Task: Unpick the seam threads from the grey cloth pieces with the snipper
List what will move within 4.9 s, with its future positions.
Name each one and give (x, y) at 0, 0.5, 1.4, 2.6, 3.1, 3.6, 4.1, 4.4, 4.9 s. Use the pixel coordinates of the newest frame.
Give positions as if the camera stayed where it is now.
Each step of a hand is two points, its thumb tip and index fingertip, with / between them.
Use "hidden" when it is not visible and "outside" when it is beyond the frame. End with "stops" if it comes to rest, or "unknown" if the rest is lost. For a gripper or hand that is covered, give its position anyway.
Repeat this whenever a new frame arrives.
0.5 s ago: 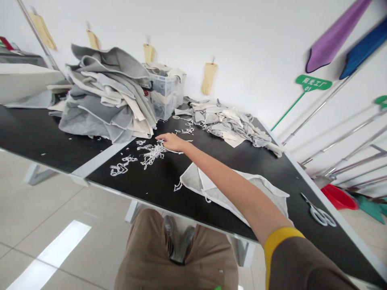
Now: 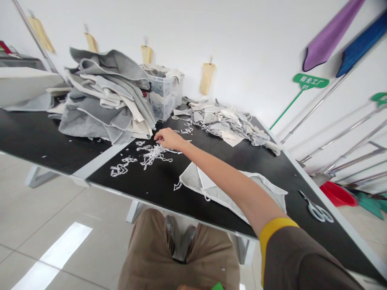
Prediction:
grey cloth piece with white edging: (243, 187) (243, 187) (245, 200) (254, 196) (253, 195) stops
blue thread snipper: hidden hidden outside (206, 204) (210, 203) (210, 200) stops
right hand: (159, 141)/(156, 141) (198, 180)/(193, 176) (222, 196)/(218, 197) (225, 212)/(220, 206) (224, 212)/(220, 207) (224, 213)/(220, 206) (225, 213)/(221, 208) stops

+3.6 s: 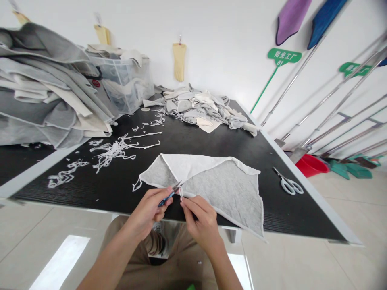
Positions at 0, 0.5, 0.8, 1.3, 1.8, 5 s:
grey cloth piece with white edging: (210, 183) (210, 183) (210, 183) (210, 183) (210, 181) (196, 183)
right hand: (186, 207)/(178, 202) (187, 208)/(178, 204) (186, 208)/(179, 205) (186, 209)/(178, 205) (188, 208)/(180, 204) (126, 181)/(113, 179)

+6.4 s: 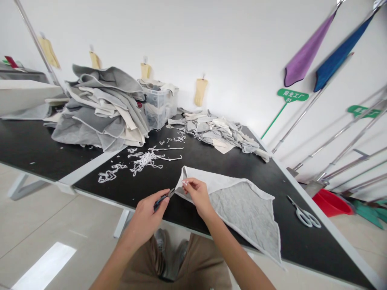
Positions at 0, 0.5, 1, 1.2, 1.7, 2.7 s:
blue thread snipper: (164, 198) (174, 202) (179, 196) (181, 196) (183, 194) (186, 187)
left hand: (169, 198)/(171, 191) (178, 196)/(182, 198) (182, 191)/(185, 195) (183, 189)/(188, 193) (186, 187)/(190, 192) (190, 186)/(189, 193)
right hand: (183, 182)/(181, 184) (187, 181)/(185, 182) (192, 179)/(191, 179) (193, 179)/(192, 180) stops

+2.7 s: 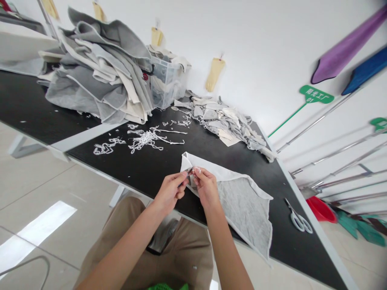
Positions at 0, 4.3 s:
grey cloth piece with white edging: (232, 197) (234, 188)
blue thread snipper: (186, 174) (160, 202)
left hand: (191, 174)/(188, 180) (167, 202)/(170, 190)
right hand: (194, 170)/(193, 170) (201, 188)/(196, 179)

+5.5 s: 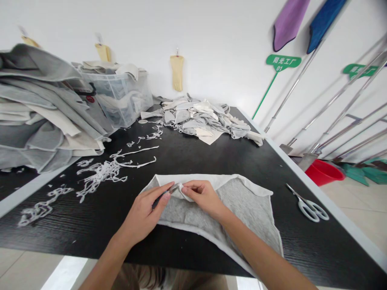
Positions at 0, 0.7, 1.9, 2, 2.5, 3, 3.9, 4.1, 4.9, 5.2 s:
grey cloth piece with white edging: (223, 203) (222, 203) (223, 204) (223, 204) (224, 205) (224, 205) (222, 205) (222, 204) (208, 204) (208, 204)
blue thread snipper: (164, 195) (168, 195) (169, 195) (169, 195) (170, 193) (170, 193) (166, 194) (161, 194) (121, 229) (119, 229)
left hand: (169, 197)/(174, 184) (173, 197)/(175, 182) (174, 194)/(179, 185) (174, 194)/(179, 184) (174, 193)/(178, 185) (176, 190)/(180, 187) (173, 191)/(176, 188) (167, 192)/(168, 186) (129, 225)/(133, 212) (126, 225)/(130, 211)
right hand: (181, 189)/(178, 191) (180, 189)/(178, 190) (179, 191)/(178, 191) (179, 191)/(178, 191) (179, 190)/(178, 191) (179, 190)/(178, 191) (179, 191)/(178, 195) (180, 193)/(178, 194) (191, 169)/(192, 165) (193, 166)/(191, 168)

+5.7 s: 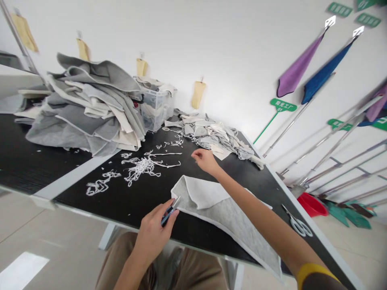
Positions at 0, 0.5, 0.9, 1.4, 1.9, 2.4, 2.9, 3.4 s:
grey cloth piece with white edging: (223, 209) (223, 209) (223, 209) (223, 209) (222, 203) (231, 193) (225, 152) (215, 160)
right hand: (193, 155)/(192, 157) (146, 157)/(138, 159) (151, 151)/(146, 148) (237, 236)/(222, 193) (228, 203)/(219, 201) (247, 183)/(239, 177) (243, 134)/(234, 133) (227, 144)/(219, 143)

